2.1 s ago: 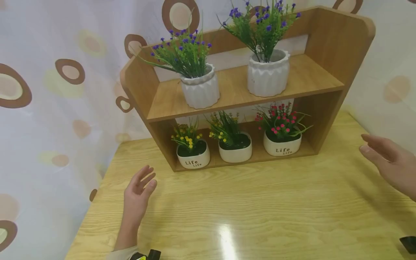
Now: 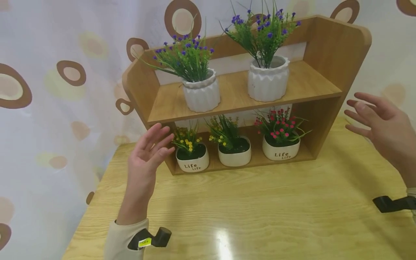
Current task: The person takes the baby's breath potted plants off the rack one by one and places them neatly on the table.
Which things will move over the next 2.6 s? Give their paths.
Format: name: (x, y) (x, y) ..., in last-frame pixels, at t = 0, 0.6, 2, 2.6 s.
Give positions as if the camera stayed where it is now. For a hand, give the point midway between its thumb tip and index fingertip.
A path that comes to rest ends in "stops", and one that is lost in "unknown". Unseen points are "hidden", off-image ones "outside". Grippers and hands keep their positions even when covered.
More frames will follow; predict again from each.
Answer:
left hand: (172, 134) (182, 94) (199, 81) (202, 81)
right hand: (354, 102) (338, 81) unknown

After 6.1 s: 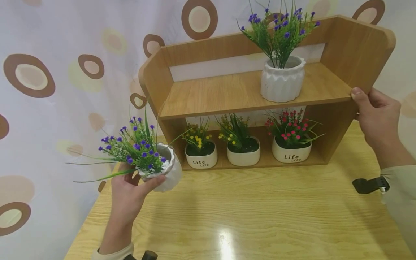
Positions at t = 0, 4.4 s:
purple baby's breath in white ribbed pot: (155, 162) (112, 195)
left hand: (159, 160) (118, 195)

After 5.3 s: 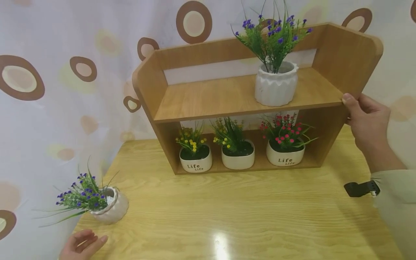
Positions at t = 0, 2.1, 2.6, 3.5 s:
left hand: (110, 225) (225, 128) (246, 95) unknown

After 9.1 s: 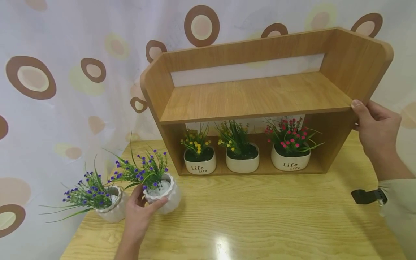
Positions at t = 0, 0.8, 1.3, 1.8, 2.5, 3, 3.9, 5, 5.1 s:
purple baby's breath in white ribbed pot: (158, 187) (155, 193) (155, 193) (156, 194) (156, 195) (156, 195) (159, 198) stops
left hand: (164, 186) (159, 192) (158, 192) (159, 194) (158, 195) (157, 196) (144, 213) (173, 217) (178, 212)

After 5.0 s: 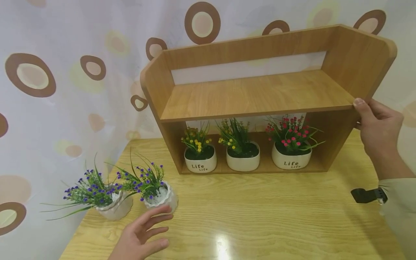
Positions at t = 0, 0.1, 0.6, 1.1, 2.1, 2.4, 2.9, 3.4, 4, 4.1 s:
left hand: (174, 215) (178, 211) (192, 183) (181, 150) (155, 105) (162, 99) (168, 100) (168, 104) stops

